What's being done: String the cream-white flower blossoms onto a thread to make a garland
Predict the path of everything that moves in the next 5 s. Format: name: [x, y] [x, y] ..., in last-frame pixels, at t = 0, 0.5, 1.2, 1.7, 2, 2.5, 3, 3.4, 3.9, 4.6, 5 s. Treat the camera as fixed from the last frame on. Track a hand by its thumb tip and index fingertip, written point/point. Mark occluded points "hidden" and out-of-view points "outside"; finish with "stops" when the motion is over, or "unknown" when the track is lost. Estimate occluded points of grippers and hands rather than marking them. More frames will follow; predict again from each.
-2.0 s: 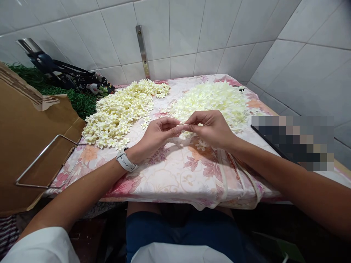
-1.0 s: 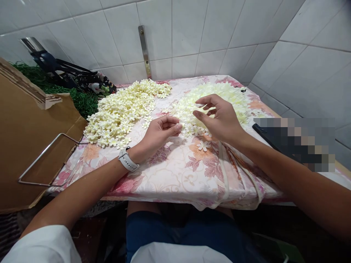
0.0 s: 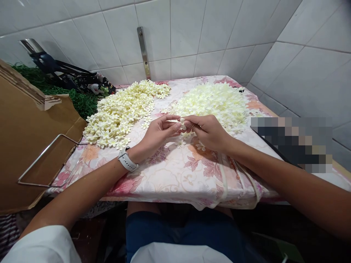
small bunch of cream-white blossoms: [182, 123] [182, 126] [187, 118] [186, 121] [187, 122] [182, 119] [185, 120] [187, 121] [186, 120] [187, 121] [183, 121]
left hand: [184, 125]/[181, 121] [188, 130]/[182, 127] [193, 119]/[184, 116] [189, 120]/[184, 119] [191, 126]/[187, 124] [188, 121]/[181, 121] [189, 122]/[186, 123] [191, 125]/[187, 124] [190, 122]/[185, 124] [191, 125]/[184, 124] [187, 120]/[180, 122]
right hand: [184, 124]/[182, 129] [189, 114]/[193, 123] [195, 104]/[196, 105] [183, 125]/[189, 120] [184, 123]/[189, 120] [195, 109]/[193, 108] [182, 122]/[188, 126] [190, 121]/[188, 120] [184, 123]/[191, 121] [184, 122]/[190, 126] [190, 109]/[193, 113]

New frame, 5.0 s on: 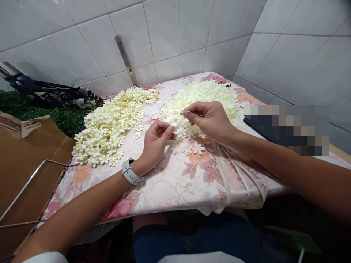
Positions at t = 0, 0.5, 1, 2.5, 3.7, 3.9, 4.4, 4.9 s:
left hand: [177, 127]/[171, 130] [177, 127]/[170, 129] [179, 129]/[174, 131] [174, 126]/[172, 128] [182, 131]/[177, 133] [183, 132]/[176, 133] [181, 131]/[174, 133] [180, 130]/[177, 131]
right hand: [178, 115]/[183, 118] [179, 117]/[180, 119] [173, 131]/[182, 131] [173, 132]/[181, 132] [175, 129]/[180, 130] [176, 127]/[180, 130] [178, 115]/[185, 112] [174, 131]/[179, 127]

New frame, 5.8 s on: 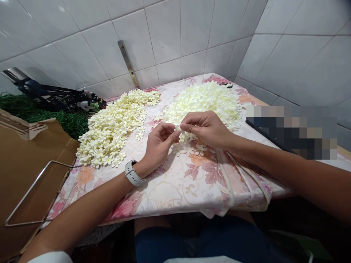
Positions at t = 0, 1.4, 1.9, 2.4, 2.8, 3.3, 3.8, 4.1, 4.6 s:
single cream-white blossom: hidden hidden hidden hidden hidden hidden [185, 117] [192, 118] [184, 126]
left hand: [182, 134]/[176, 131] [180, 131]/[175, 130] [181, 131]/[177, 130] [181, 130]/[176, 134] [180, 129]/[173, 133] [177, 128]/[170, 131] [178, 128]/[171, 131] [179, 129]/[172, 133] [176, 129]/[169, 132]
right hand: [177, 128]/[182, 133] [182, 119]/[180, 108] [178, 130]/[186, 132] [180, 125]/[180, 129] [176, 131]/[182, 127] [180, 119]/[183, 116] [179, 124]/[190, 121] [177, 127]/[192, 121] [180, 134]/[187, 130]

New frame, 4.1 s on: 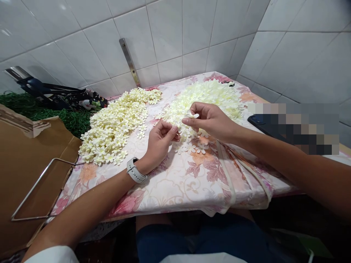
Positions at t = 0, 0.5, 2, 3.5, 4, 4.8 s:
small bunch of cream-white blossoms: [176, 127] [175, 128] [170, 123] [154, 120] [174, 126] [179, 126]
single cream-white blossom: [194, 116] [186, 125] hidden hidden hidden hidden
left hand: [181, 127]/[174, 131] [178, 127]/[171, 130] [172, 121]/[175, 123] [152, 115]/[157, 113] [176, 126]/[169, 124] [179, 127]/[175, 130]
right hand: [179, 124]/[194, 119] [182, 132]/[188, 128] [183, 115]/[203, 123] [177, 143]/[169, 140] [175, 130]/[178, 121] [177, 132]/[183, 128]

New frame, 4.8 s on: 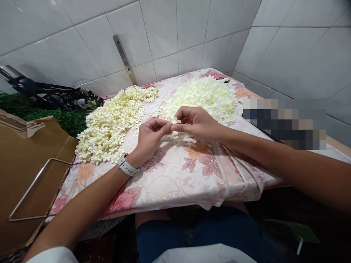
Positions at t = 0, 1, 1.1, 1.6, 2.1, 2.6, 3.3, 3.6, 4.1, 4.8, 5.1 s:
small bunch of cream-white blossoms: [174, 123] [167, 121] [167, 122] [169, 124] [169, 121] [168, 121] [171, 123] [173, 124] [173, 124] [165, 122] [171, 123]
left hand: [174, 124]/[170, 127] [171, 121]/[165, 123] [171, 121]/[165, 123] [172, 126]/[168, 127] [172, 123]/[165, 124] [171, 123]/[166, 123] [172, 124]/[167, 125] [174, 126]/[168, 127] [173, 125]/[167, 126] [169, 121]/[163, 123] [174, 124]/[170, 126]
right hand: [172, 129]/[179, 125] [174, 118]/[182, 123] [174, 116]/[178, 120] [173, 122]/[176, 122] [174, 120]/[178, 119] [175, 116]/[177, 114] [173, 118]/[177, 122] [173, 121]/[177, 121] [173, 122]/[179, 120] [176, 114]/[178, 113] [170, 128]/[179, 127]

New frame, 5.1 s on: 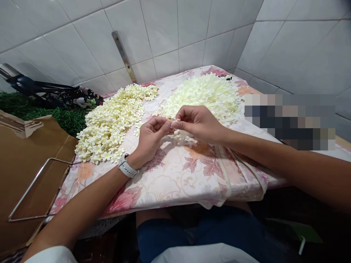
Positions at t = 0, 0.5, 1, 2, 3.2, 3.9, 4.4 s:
right hand: [170, 128]/[179, 126] [174, 115]/[178, 118] [173, 120]/[177, 121] [172, 123]/[176, 125] [172, 131]/[179, 125] [173, 119]/[177, 125] [172, 124]/[177, 124]

